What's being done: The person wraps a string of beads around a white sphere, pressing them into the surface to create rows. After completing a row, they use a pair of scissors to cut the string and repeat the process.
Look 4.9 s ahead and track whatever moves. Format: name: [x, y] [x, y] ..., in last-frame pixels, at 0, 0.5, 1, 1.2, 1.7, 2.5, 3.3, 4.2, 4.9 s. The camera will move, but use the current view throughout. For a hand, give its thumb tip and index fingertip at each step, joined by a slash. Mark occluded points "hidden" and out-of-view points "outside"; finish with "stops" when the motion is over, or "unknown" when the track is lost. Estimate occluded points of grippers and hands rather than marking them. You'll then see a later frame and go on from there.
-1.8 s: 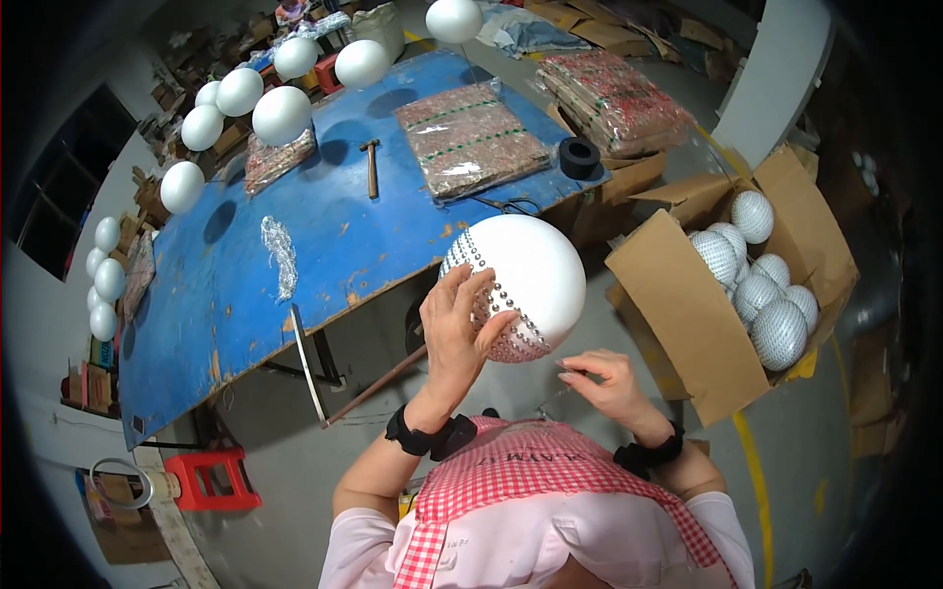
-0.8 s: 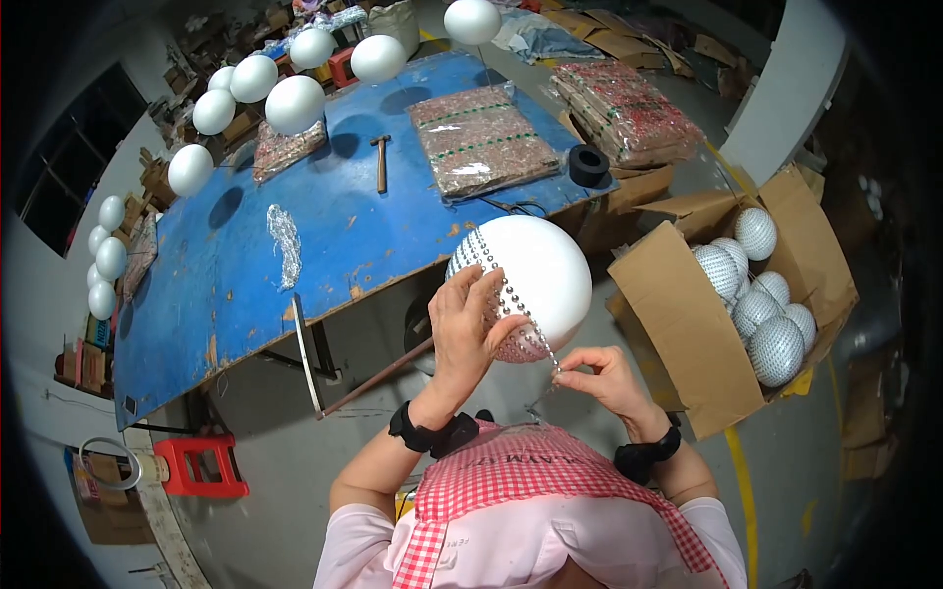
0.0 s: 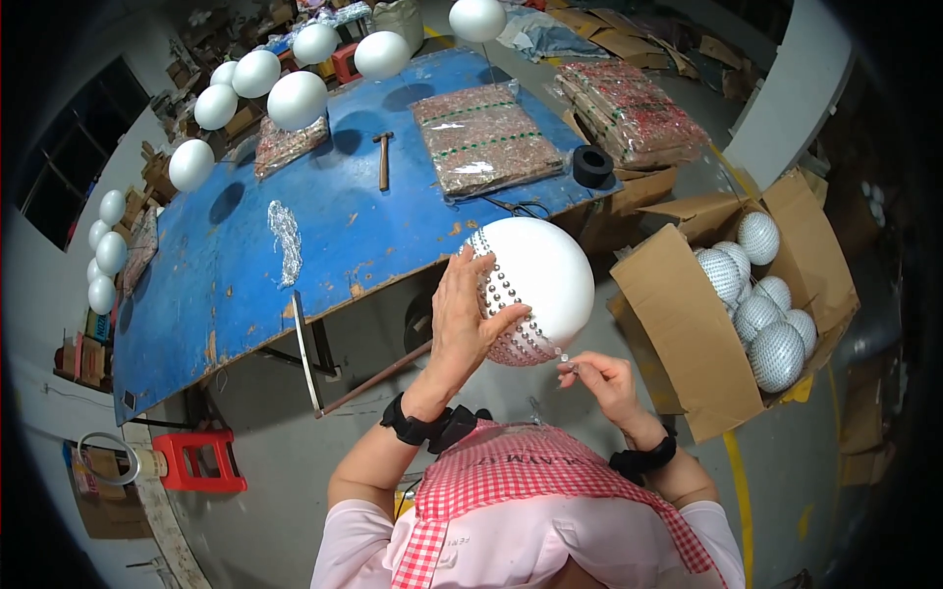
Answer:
silver bead string: [566, 362] [566, 365] [567, 360] [562, 360] [561, 362] [563, 353] [567, 364] [572, 375] [624, 382]
right hand: [571, 376]/[563, 371] [572, 381]/[571, 373] [576, 359]/[560, 372] [573, 355]/[555, 367] [566, 356]/[552, 375] [570, 359]/[569, 361] [570, 373]/[565, 380] [577, 394]/[583, 393] [644, 382]/[637, 390]

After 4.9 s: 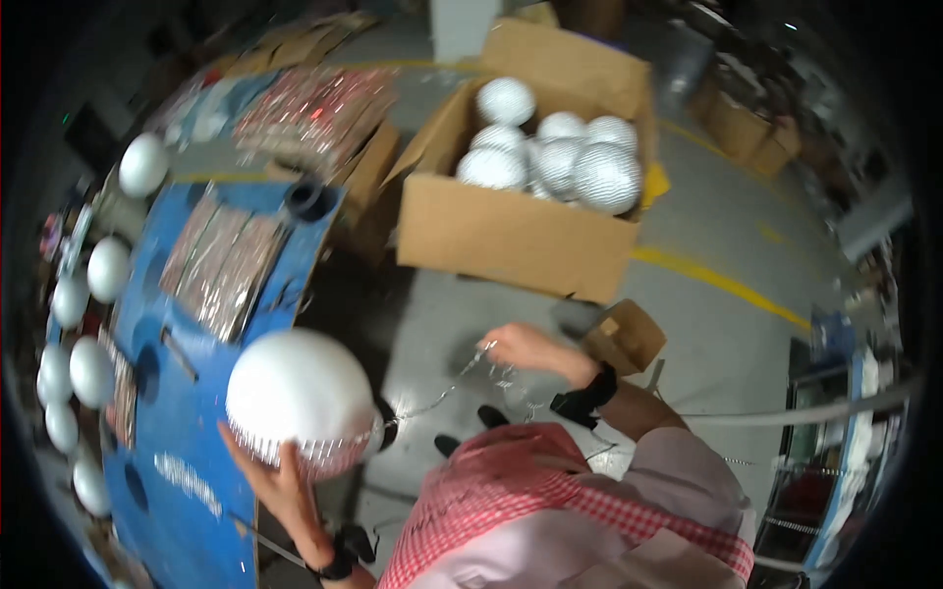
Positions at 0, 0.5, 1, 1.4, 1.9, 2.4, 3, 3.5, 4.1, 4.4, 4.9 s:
large white foam sphere with bead rows: [302, 403] [303, 404] [304, 402] [298, 402] [291, 407] [293, 409] [294, 408] [287, 414] [282, 414] stops
silver bead string: [471, 365] [501, 355] [537, 379] [482, 396] [381, 423] [385, 420] [395, 426] [386, 421] [370, 425] [353, 413] [366, 419]
left hand: [285, 440]/[225, 416] [284, 438]/[227, 419] [284, 437]/[232, 417] [306, 440]/[233, 422] [318, 438]/[231, 428] [321, 439]/[233, 429] [291, 437]/[225, 434] [304, 445]/[221, 425] [268, 430]/[220, 418] [287, 430]/[221, 421] [293, 430]/[225, 420]
right hand: [488, 349]/[492, 357] [510, 333]/[513, 345] [549, 325]/[533, 329] [502, 393]/[502, 384] [398, 442]/[383, 435] [401, 435]/[398, 443] [408, 435]/[415, 436] [397, 432]/[395, 428] [380, 436]/[363, 423] [360, 416]/[349, 416] [371, 429]/[367, 424]

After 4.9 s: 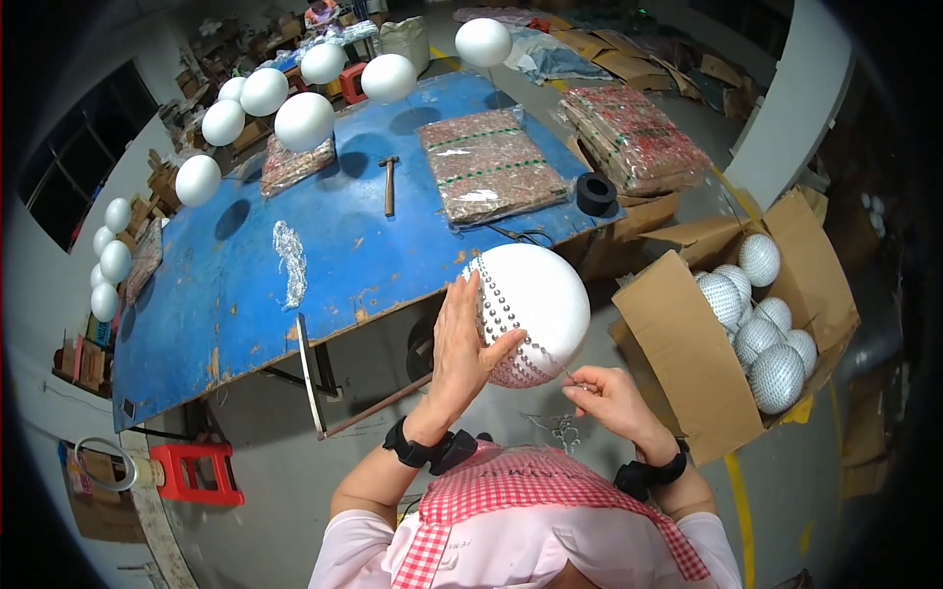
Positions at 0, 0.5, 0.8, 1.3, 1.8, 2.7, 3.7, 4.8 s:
silver bead string: [572, 378] [567, 374] [573, 373] [563, 373] [554, 374] [548, 362] [556, 376] [563, 377]
right hand: [572, 388]/[564, 382] [573, 389]/[568, 379] [573, 382]/[574, 374] [570, 391]/[567, 376] [565, 386]/[559, 372] [564, 380]/[554, 362] [559, 382]/[559, 380] [571, 389]/[565, 386]

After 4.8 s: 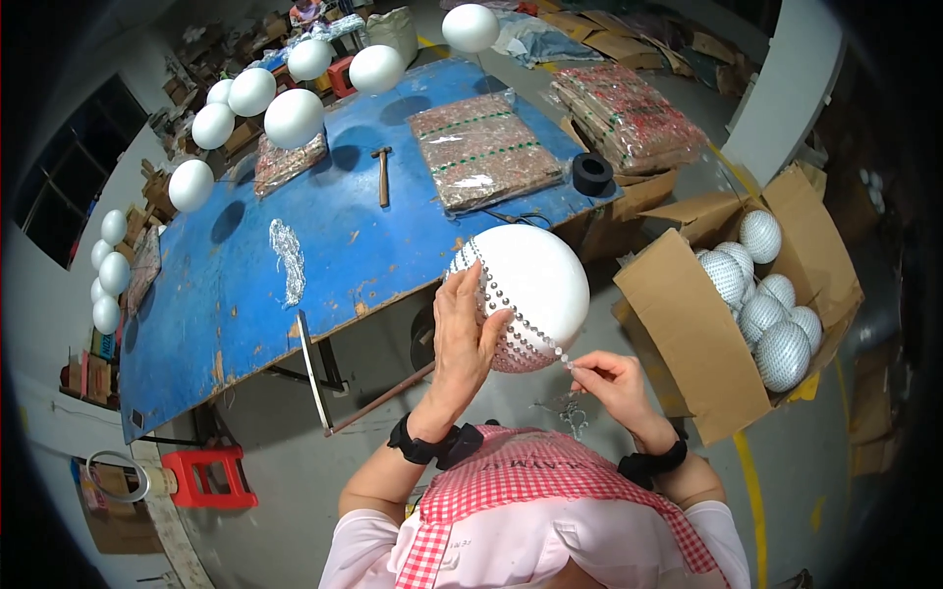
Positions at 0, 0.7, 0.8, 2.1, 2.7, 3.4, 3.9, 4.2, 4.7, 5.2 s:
silver bead string: [566, 361] [565, 358] [565, 359] [566, 348] [566, 349] [564, 352] [546, 324] [556, 331] stops
left hand: [502, 313]/[477, 266] [510, 311]/[469, 254] [513, 312]/[468, 253] [509, 292]/[464, 250] [491, 272]/[455, 242] [513, 297]/[477, 243] [538, 320]/[505, 254] [541, 325]/[509, 259] [541, 328]/[507, 264] [542, 333]/[513, 271]
right hand: [575, 373]/[568, 370] [567, 373]/[567, 374] [567, 371]/[565, 374] [580, 366]/[575, 354] [569, 354]/[567, 354] [566, 363]/[569, 353] [554, 345]/[552, 330] [566, 343]/[563, 333] [562, 345]/[565, 349] [561, 343]/[563, 334]

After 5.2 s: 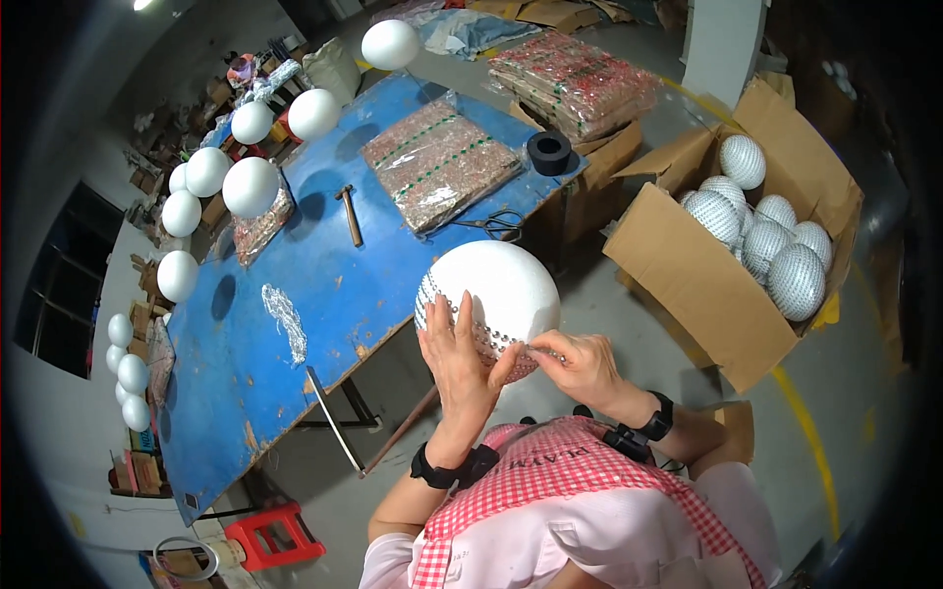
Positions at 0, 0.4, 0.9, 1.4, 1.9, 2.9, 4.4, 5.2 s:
large white foam sphere with bead rows: [488, 311] [490, 312] [493, 313] [499, 316] [499, 318] [502, 320] [496, 330] [500, 335]
silver bead string: [528, 349] [536, 350] [553, 355] [555, 360] [558, 360] [557, 367] [565, 375] [564, 375]
right hand: [538, 354]/[537, 344] [539, 351]/[546, 354] [558, 360]/[558, 358] [566, 366]/[558, 371] [562, 374]/[558, 376] [562, 374]/[557, 376] [572, 388]/[572, 392] [567, 385]/[568, 392]

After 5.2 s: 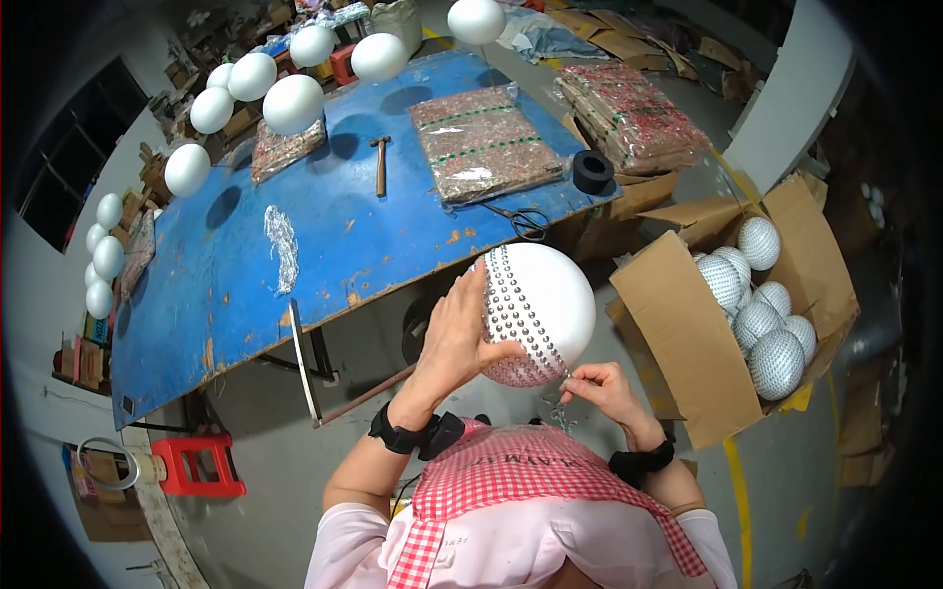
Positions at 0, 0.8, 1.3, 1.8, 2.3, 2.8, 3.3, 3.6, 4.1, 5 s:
silver bead string: [566, 374] [564, 382] [562, 378] [571, 376] [572, 377] [568, 375] [583, 390] [582, 378] [567, 374] [568, 386]
left hand: [519, 344]/[478, 266] [518, 342]/[464, 262] [497, 319]/[448, 256] [498, 320]/[456, 253] [491, 307]/[452, 254] [486, 305]/[451, 255] [520, 336]/[494, 271] [518, 336]/[489, 270] [515, 336]/[489, 272] [522, 325]/[491, 272]
right hand: [568, 384]/[565, 392] [566, 396]/[561, 400] [566, 389]/[559, 391] [568, 397]/[562, 406] [581, 402]/[571, 392] [574, 389]/[569, 388] [598, 409]/[594, 397] [590, 402]/[588, 384] [587, 367]/[571, 375] [582, 400]/[578, 394]

